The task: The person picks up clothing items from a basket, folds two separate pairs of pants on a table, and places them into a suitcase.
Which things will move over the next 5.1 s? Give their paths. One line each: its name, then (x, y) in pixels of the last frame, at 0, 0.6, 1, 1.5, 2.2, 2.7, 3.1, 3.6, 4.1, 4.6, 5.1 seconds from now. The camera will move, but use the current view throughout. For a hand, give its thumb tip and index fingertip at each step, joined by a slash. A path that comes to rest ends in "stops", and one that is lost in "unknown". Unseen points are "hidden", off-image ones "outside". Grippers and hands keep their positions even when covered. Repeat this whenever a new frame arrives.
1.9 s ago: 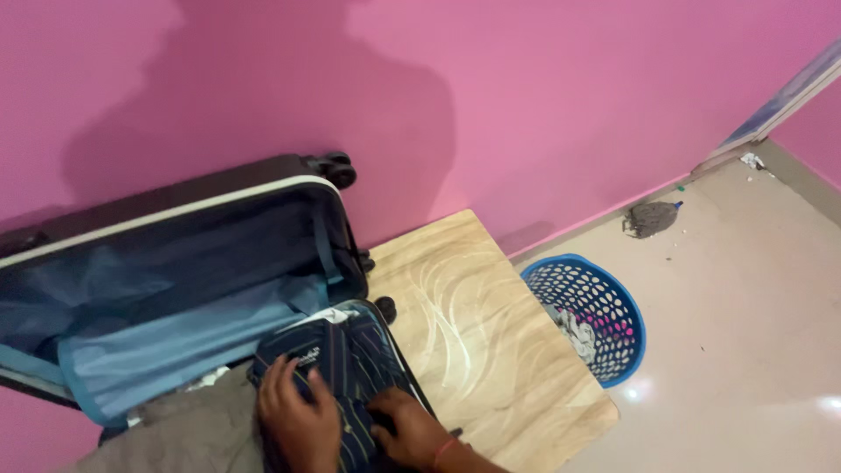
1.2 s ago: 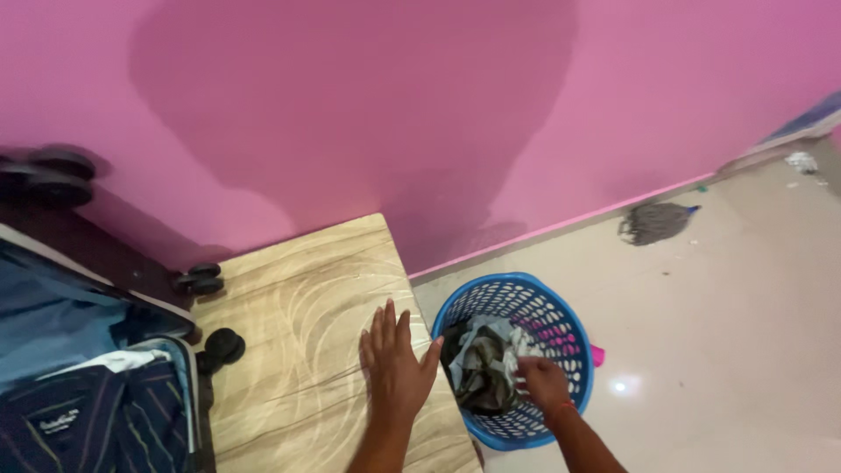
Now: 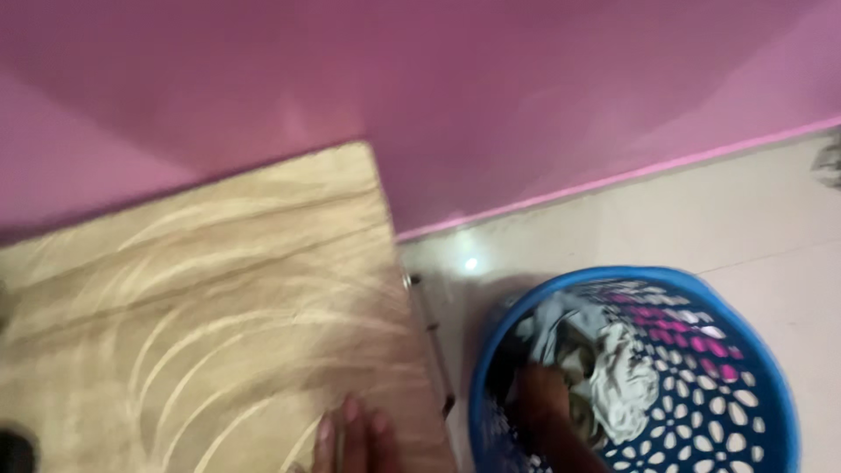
light grey trousers: (559, 326) (623, 418) hidden hidden hidden hidden hidden hidden hidden hidden hidden
left hand: (395, 420)/(371, 407) outside/(369, 445) outside unknown
right hand: (518, 397)/(527, 386) (741, 448)/(729, 420) unknown

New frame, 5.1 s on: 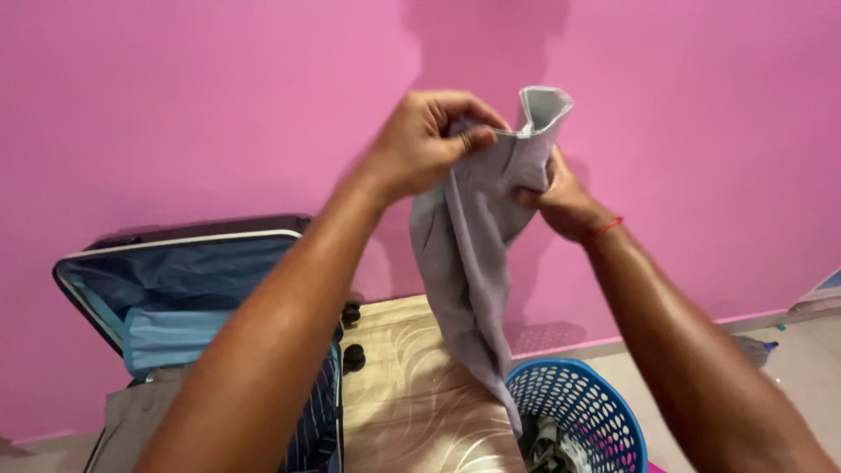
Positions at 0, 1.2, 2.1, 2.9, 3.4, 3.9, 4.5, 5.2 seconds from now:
light grey trousers: (473, 250) (554, 279) (530, 302) (566, 291) (428, 343) (352, 403) (342, 392) (352, 398)
left hand: (492, 139)/(500, 131) (557, 129)/(556, 121) (522, 202)/(537, 190) (520, 230)/(526, 210) (333, 276)/(339, 263) (212, 409)/(205, 422) (187, 382)/(173, 379) (177, 397)/(144, 394)
right hand: (519, 190)/(533, 125) (638, 160)/(653, 147) (600, 220)/(638, 205) (600, 215)/(578, 213) (391, 239)/(386, 219) (439, 404)/(460, 407) (477, 403)/(479, 402) (492, 431)/(503, 439)

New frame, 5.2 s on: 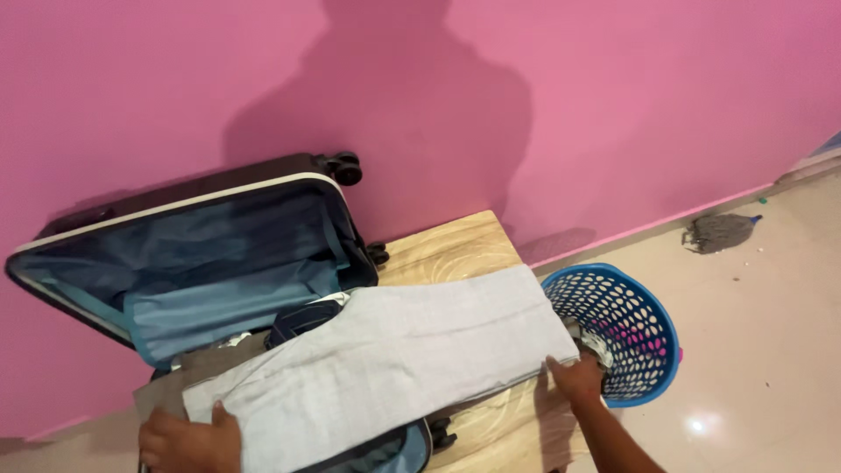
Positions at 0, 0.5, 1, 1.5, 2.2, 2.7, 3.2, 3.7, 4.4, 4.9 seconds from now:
light grey trousers: (401, 357) (395, 367) (390, 360) (383, 361) (386, 369) (404, 356) (419, 361) (419, 356) (378, 370) (369, 375)
left hand: (206, 400)/(164, 406) (285, 383)/(256, 356) (272, 352)/(270, 352) (370, 369)/(342, 336) (452, 365)/(397, 315) (488, 385)/(454, 328) (476, 400)/(439, 354) (458, 310)/(466, 321) (452, 348)/(437, 327) (466, 373)/(428, 342)
right hand: (543, 359)/(552, 363) (497, 423)/(502, 370) (495, 420)/(490, 378) (506, 414)/(504, 387) (530, 397)/(553, 365) (572, 342)/(564, 372) (591, 323)/(577, 325) (576, 299)/(577, 289) (484, 379)/(472, 360) (535, 335)/(546, 325)

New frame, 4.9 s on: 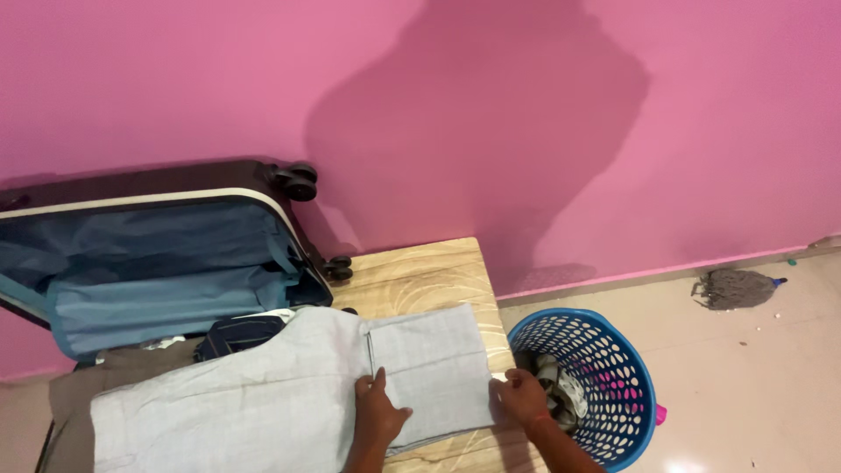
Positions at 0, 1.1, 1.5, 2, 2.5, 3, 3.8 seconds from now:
light grey trousers: (309, 394) (319, 403) (335, 388) (365, 416) (369, 416) (369, 416) (357, 415)
left hand: (409, 411)/(378, 369) (162, 419)/(134, 422) (148, 396)/(129, 381) (191, 427)/(150, 429) (460, 371)/(435, 361) (444, 360)/(425, 352) (456, 436)/(444, 389)
right hand: (495, 382)/(509, 372) (483, 371)/(478, 370) (532, 343)/(535, 333) (526, 393)/(527, 386) (531, 383)/(555, 366) (537, 376)/(536, 372) (533, 409)/(542, 398)

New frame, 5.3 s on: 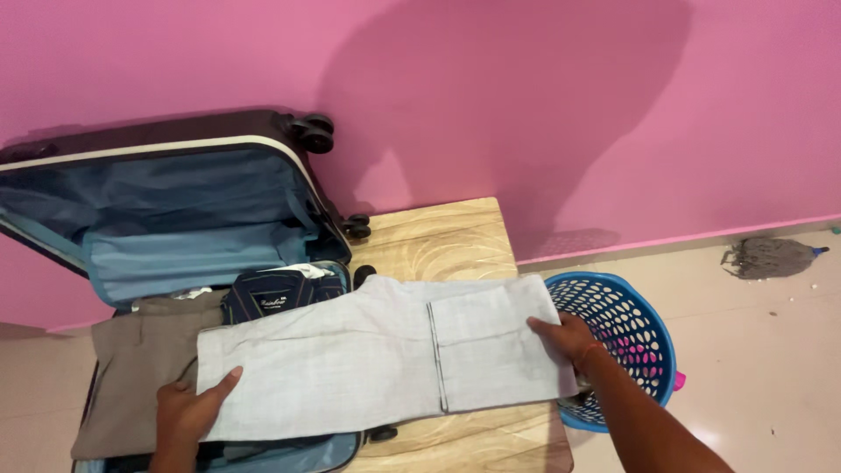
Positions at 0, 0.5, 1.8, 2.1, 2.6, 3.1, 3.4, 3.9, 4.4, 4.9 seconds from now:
light grey trousers: (388, 357) (395, 353) (481, 353) (483, 350) (485, 351) (395, 360) (377, 357) (383, 363) (404, 347) (400, 346)
left hand: (236, 374)/(212, 387) (246, 379)/(195, 395) (568, 386)/(542, 329) (537, 442)/(526, 385) (529, 425)/(512, 381) (282, 358)/(289, 346) (226, 376)/(212, 354) (472, 376)/(449, 353) (517, 330)/(504, 309) (498, 336)/(479, 309)
right hand: (530, 320)/(535, 325) (540, 318)/(539, 317) (546, 318)/(537, 318) (551, 313)/(543, 315) (550, 335)/(556, 336) (280, 396)/(274, 363) (511, 318)/(525, 307) (547, 331)/(558, 329) (563, 318)/(556, 315) (568, 319)/(556, 323)

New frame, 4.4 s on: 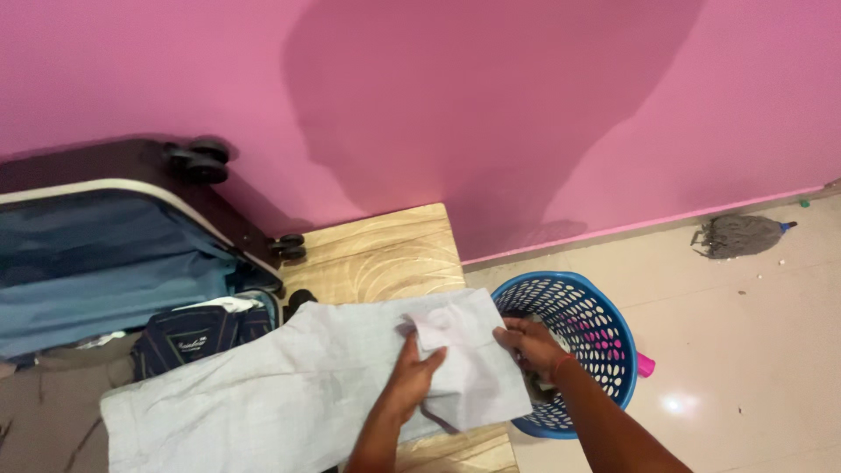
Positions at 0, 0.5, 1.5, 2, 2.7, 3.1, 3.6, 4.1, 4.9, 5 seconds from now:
light grey trousers: (322, 381) (320, 379) (316, 383) (241, 416) (257, 410) (269, 407) (337, 385) (321, 387) stops
left hand: (443, 353)/(432, 328) (429, 356)/(408, 328) (451, 390)/(437, 364) (321, 371)/(359, 369) (330, 400)/(324, 378) (332, 395)/(340, 375) (393, 373)/(386, 353) (389, 342)/(371, 319) (367, 404)/(357, 365) (372, 412)/(359, 376)
right hand: (495, 332)/(491, 327) (503, 331)/(493, 334) (499, 336)/(501, 331) (332, 389)/(348, 371) (369, 378)/(388, 382) (394, 371)/(399, 359) (457, 346)/(478, 332) (394, 389)/(419, 327) (396, 393)/(423, 326) (403, 407)/(424, 346)

